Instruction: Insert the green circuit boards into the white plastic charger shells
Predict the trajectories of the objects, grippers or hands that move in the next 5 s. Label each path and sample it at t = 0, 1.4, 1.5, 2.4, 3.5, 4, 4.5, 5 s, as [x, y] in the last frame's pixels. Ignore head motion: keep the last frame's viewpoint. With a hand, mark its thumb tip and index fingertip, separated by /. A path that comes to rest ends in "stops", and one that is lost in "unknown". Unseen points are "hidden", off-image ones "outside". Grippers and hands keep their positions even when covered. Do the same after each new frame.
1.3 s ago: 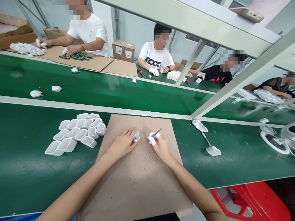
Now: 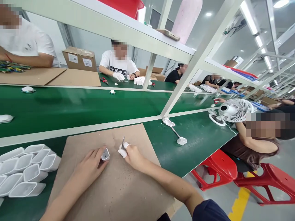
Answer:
metal tweezers: [123, 143] [126, 153] [125, 149] stops
white plastic charger shell: [105, 155] [107, 155] [108, 157] [111, 160] [112, 158] [110, 165] [102, 170] [108, 167]
green circuit board with white padding: outside outside outside [64, 152] [96, 151] stops
green circuit board with white padding: [6, 118] [6, 118] [6, 118] [6, 118] [88, 120] [101, 153] [105, 153] [109, 165]
left hand: [105, 158]/[106, 148] [104, 162]/[106, 154] [105, 164]/[107, 155] [106, 167]/[111, 154] [109, 165]/[112, 152] [110, 168]/[111, 151] [111, 166]/[105, 164] [112, 171]/[110, 151]
right hand: [120, 151]/[120, 151] [122, 152]/[126, 153] [109, 140]/[114, 142] [83, 149]/[86, 146] [95, 121]/[98, 114] [121, 168]/[122, 145] [118, 172]/[115, 152] [114, 179]/[111, 162]

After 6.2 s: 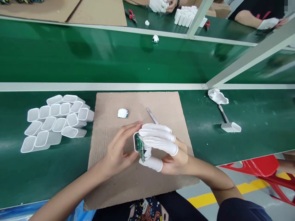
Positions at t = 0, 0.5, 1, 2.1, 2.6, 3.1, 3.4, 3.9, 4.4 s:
white plastic charger shell: [137, 142] [140, 139] [142, 139] [139, 140] [133, 147] [126, 145] [127, 143] stops
green circuit board with white padding: [141, 147] [142, 142] [138, 139] [139, 139] [131, 150] [124, 147] [126, 144] [131, 143] [129, 143]
left hand: [139, 144]/[142, 125] [137, 141]/[142, 124] [136, 138]/[140, 123] [147, 151]/[148, 126] [135, 150]/[145, 131] [133, 149]/[141, 130] [134, 147]/[139, 131] [129, 148]/[134, 129] [132, 144]/[134, 129]
right hand: [141, 160]/[142, 143] [140, 152]/[139, 137] [133, 147]/[134, 131] [151, 141]/[142, 142] [151, 143]/[149, 149] [157, 144]/[156, 149] [145, 143]/[149, 140] [146, 143]/[143, 144] [144, 143]/[142, 149]

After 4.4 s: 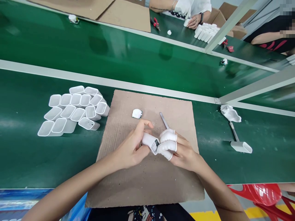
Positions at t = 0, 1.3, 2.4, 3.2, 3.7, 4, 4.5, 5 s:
white plastic charger shell: [151, 143] [147, 149] [140, 121] [173, 80] [182, 81] stops
white plastic charger shell: [102, 109] [102, 109] [102, 109] [102, 109] [102, 109] [101, 109] [115, 106] [150, 134]
green circuit board with white padding: [137, 114] [137, 114] [137, 114] [137, 114] [137, 114] [137, 114] [182, 127] [183, 132]
green circuit board with white padding: [156, 145] [157, 151] [154, 132] hidden hidden hidden hidden hidden
left hand: [148, 146]/[153, 131] [158, 153]/[160, 142] unknown
right hand: [161, 148]/[159, 153] [165, 156]/[162, 159] [153, 139]/[153, 133] [167, 80]/[172, 75] [152, 114]/[154, 107] [128, 112]/[131, 110] [186, 149]/[188, 128] [198, 152]/[188, 124]

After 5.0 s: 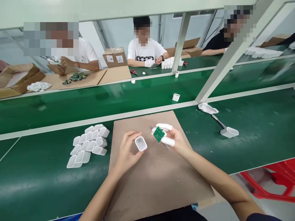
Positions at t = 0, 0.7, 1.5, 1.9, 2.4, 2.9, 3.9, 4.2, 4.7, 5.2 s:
white plastic charger shell: [141, 144] [146, 141] [147, 148] [148, 147] [148, 146] [148, 145] [147, 145] [141, 146] [144, 145] [145, 146]
green circuit board with white padding: [159, 134] [157, 132] [152, 152] [151, 151] [150, 149] [151, 148] [148, 148] [143, 151] [149, 151] [149, 150]
left hand: [143, 146]/[142, 135] [148, 145]/[146, 132] [149, 151]/[150, 137] [150, 151]/[150, 136] [150, 149]/[151, 136] [151, 149]/[151, 136] [153, 151]/[154, 136] [143, 152]/[145, 136] [147, 151]/[146, 141] [146, 150]/[148, 142]
right hand: [161, 140]/[157, 126] [155, 138]/[156, 126] [153, 156]/[152, 146] [151, 156]/[151, 141] [150, 152]/[150, 140] [150, 153]/[150, 139] [150, 151]/[148, 142] [158, 146]/[159, 140] [154, 151]/[148, 151] [154, 152]/[148, 150]

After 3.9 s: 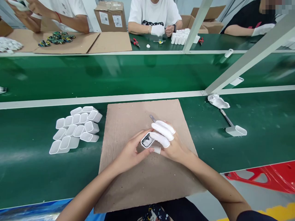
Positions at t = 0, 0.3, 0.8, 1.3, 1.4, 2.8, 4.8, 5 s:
white plastic charger shell: [147, 141] [138, 141] [143, 141] [144, 141] [144, 141] [152, 112] [203, 81] [203, 81]
green circuit board with white padding: [147, 141] [140, 142] [147, 143] [147, 142] [147, 142] [158, 109] hidden hidden
left hand: [154, 147]/[156, 129] [141, 146]/[146, 129] [146, 146]/[147, 135] [144, 143]/[148, 136] [144, 143]/[148, 136] [132, 131]/[122, 128] unknown
right hand: [150, 146]/[150, 136] [161, 143]/[165, 139] [155, 146]/[148, 147] [155, 147]/[147, 145] [154, 146]/[147, 145] [158, 112]/[160, 107] [173, 118]/[169, 112] [173, 119]/[169, 112]

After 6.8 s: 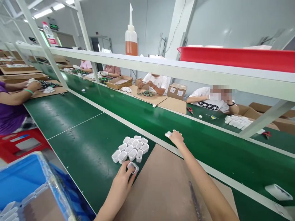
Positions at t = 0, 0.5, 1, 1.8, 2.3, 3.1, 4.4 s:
white plastic charger shell: [133, 168] [143, 196] [158, 220] [188, 203] outside [194, 220] outside
green circuit board with white padding: [168, 134] [180, 150] outside outside outside outside [215, 219]
left hand: [133, 171]/[135, 172] [142, 200]/[142, 189] [156, 210]/[156, 199] [188, 210]/[195, 194] outside/[206, 214] outside/[204, 211] outside/[207, 220]
right hand: [167, 134]/[170, 132] [177, 148]/[177, 142] [192, 212]/[188, 196] outside outside outside outside/[196, 208]

